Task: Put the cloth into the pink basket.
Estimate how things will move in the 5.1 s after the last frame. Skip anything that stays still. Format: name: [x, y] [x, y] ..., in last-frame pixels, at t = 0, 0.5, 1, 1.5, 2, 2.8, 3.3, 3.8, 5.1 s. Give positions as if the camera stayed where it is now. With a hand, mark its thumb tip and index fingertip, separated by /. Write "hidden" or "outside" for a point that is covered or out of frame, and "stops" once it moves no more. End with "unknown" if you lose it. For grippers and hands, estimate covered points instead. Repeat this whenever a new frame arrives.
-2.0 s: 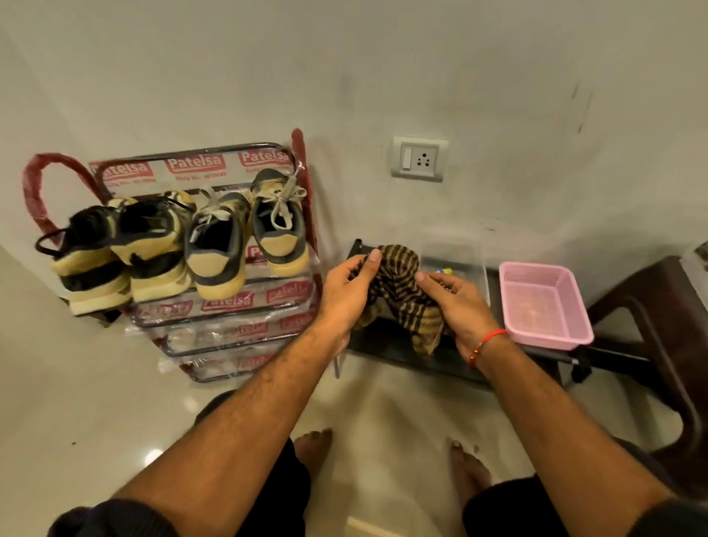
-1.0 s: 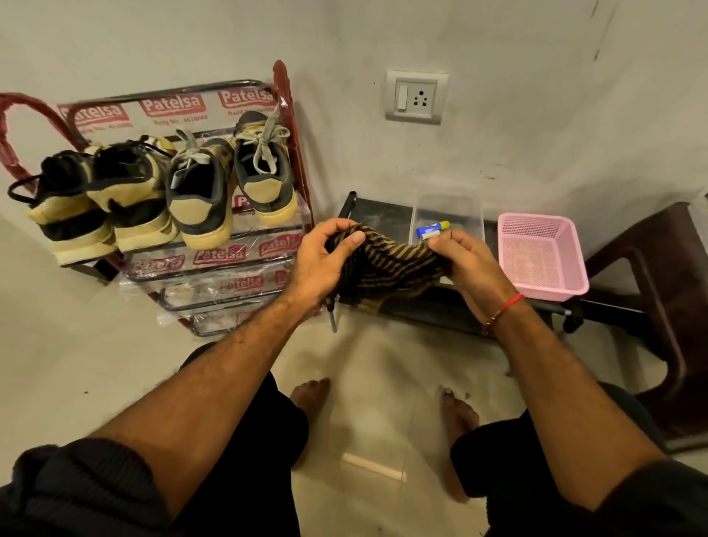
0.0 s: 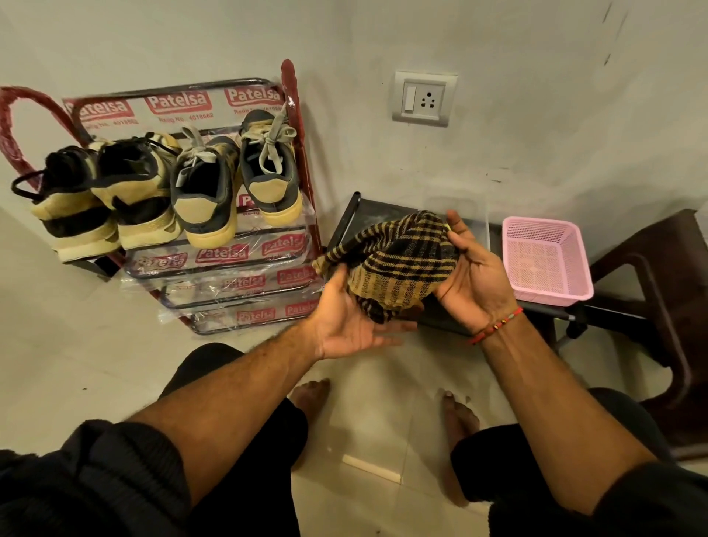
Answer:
brown and black checked cloth: [396, 264] [407, 277] [402, 273] [386, 261] [380, 259] [392, 274] [437, 283] [570, 218] [563, 262]
left hand: [349, 261]/[396, 286] [343, 259]/[355, 267] [322, 232]/[342, 246] [323, 225]/[328, 221] [320, 214]/[321, 208] [374, 251]/[367, 232] [417, 264]/[405, 243] [547, 204]/[549, 190] [467, 293]/[481, 267]
right hand: [447, 237]/[442, 214] [467, 254]/[464, 217] [456, 247]/[445, 231] [455, 259]/[456, 239] [448, 253]/[451, 238] [439, 247]/[451, 221] [459, 261]/[460, 246] [600, 217]/[618, 200] [520, 282]/[501, 263]

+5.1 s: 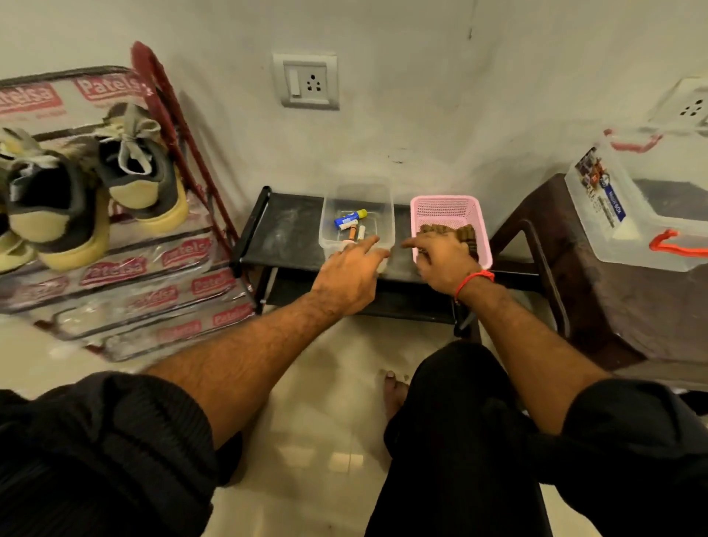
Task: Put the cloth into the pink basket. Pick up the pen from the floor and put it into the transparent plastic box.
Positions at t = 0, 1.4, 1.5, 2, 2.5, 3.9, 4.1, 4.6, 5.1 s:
white marker with black cap: hidden hidden hidden hidden outside outside [82, 421] [335, 263] [456, 237]
white marker with blue cap: hidden outside outside outside outside [75, 505] [137, 409] [350, 282] [465, 238]
left hand: [372, 277]/[384, 249] [7, 371]/outside [7, 384]/outside outside outside outside [94, 441]/[97, 431] [330, 281]/[332, 269] [462, 236]/[458, 234]
right hand: [421, 259]/[403, 244] [51, 349]/[28, 338] [59, 353]/[39, 342] outside outside [80, 509]/[73, 513] [139, 426]/[137, 421] [338, 309]/[340, 295] [464, 254]/[471, 247]

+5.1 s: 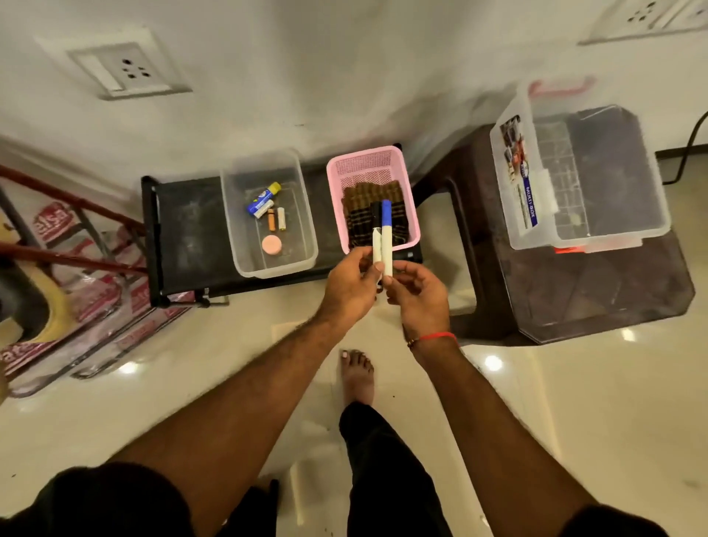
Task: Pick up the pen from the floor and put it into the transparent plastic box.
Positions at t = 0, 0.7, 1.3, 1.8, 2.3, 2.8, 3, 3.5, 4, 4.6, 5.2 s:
white marker with black cap: [377, 246] [573, 162] [542, 232] [546, 228] [546, 228] [558, 216] [564, 210] [586, 188] [586, 188] hidden hidden
white marker with blue cap: [387, 239] [624, 161] [569, 194] [597, 174] hidden hidden hidden hidden hidden hidden hidden
left hand: [381, 262]/[379, 250] [602, 179]/[595, 130] [582, 188]/[573, 168] [594, 184]/[590, 166] unknown
right hand: [385, 281]/[392, 267] [630, 197]/[653, 188] [582, 215]/[596, 207] [602, 207]/[603, 200] [625, 217]/[649, 208] [630, 218]/[644, 212] [627, 216]/[641, 212] [623, 213]/[630, 199] [577, 179]/[566, 168] [108, 402]/[93, 401] outside

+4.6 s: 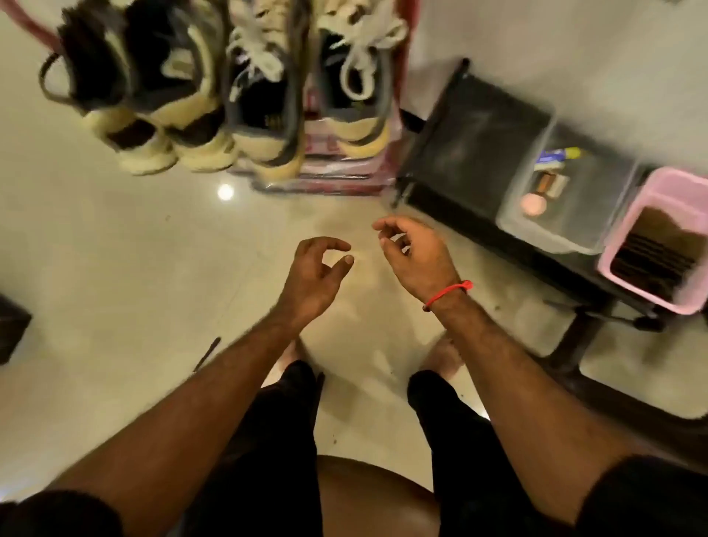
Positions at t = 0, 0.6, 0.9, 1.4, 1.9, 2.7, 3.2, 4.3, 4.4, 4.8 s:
black pen: [207, 354] [207, 354] [207, 354] [205, 355] [208, 353] [214, 340] [198, 322] outside outside outside
green-capped pen: hidden [240, 377] [240, 377] [240, 377] [243, 370] [246, 367] [179, 342] outside outside outside
left hand: [338, 258]/[338, 249] [163, 402]/[160, 400] [189, 409]/[189, 409] [223, 390]/[223, 390] [242, 377]/[246, 374] [252, 350]/[253, 348] [179, 333]/[170, 329] outside outside outside
right hand: [373, 240]/[362, 230] [167, 344]/[156, 342] [188, 353]/[180, 353] [213, 350]/[207, 341] [219, 350]/[222, 345] [231, 347]/[230, 342] [210, 341]/[204, 326] outside outside outside

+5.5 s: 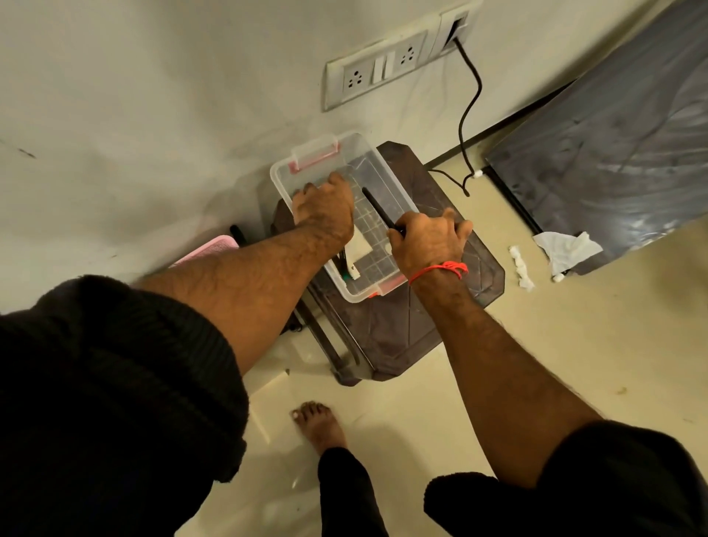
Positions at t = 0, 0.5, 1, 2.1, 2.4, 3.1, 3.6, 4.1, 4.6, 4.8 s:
black pen: [381, 211] [385, 209] [393, 210] [347, 247] stops
green-capped pen: [342, 264] [372, 240] [362, 252] [340, 246] stops
left hand: [345, 220]/[329, 184] [327, 330]/[325, 327] [332, 210]/[352, 195] [313, 224]/[298, 214] [290, 246]/[287, 232] outside outside outside outside outside
right hand: [389, 227]/[401, 227] [395, 223]/[404, 227] [401, 222]/[411, 232] [366, 251]/[352, 241] [358, 231]/[346, 225] outside outside outside outside outside

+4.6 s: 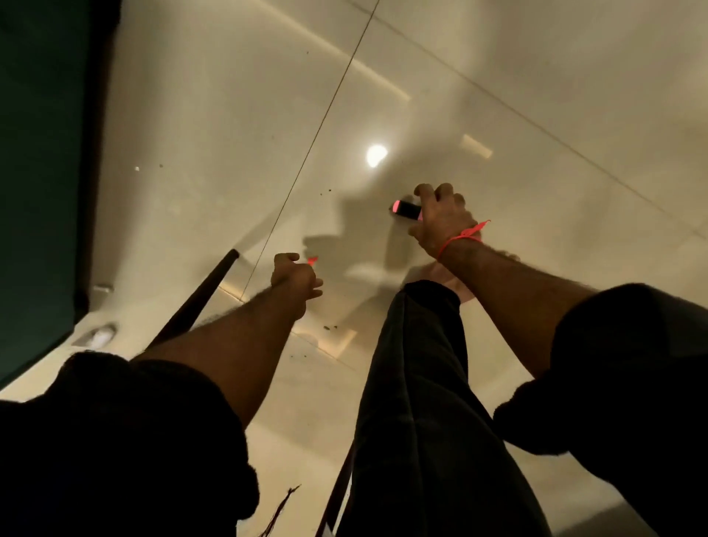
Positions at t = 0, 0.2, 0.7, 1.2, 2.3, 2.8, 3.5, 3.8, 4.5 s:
pink and black highlighter: [409, 209] [408, 216] [485, 206] outside outside outside outside outside outside
small pink-red cap: [312, 260] [312, 260] [410, 246] outside outside outside hidden hidden hidden
left hand: [297, 280]/[298, 260] [315, 277]/[314, 260] [377, 245]/[372, 226] outside outside outside outside outside outside
right hand: [415, 231]/[422, 197] [424, 220]/[427, 197] [478, 224]/[497, 213] outside outside outside outside outside outside

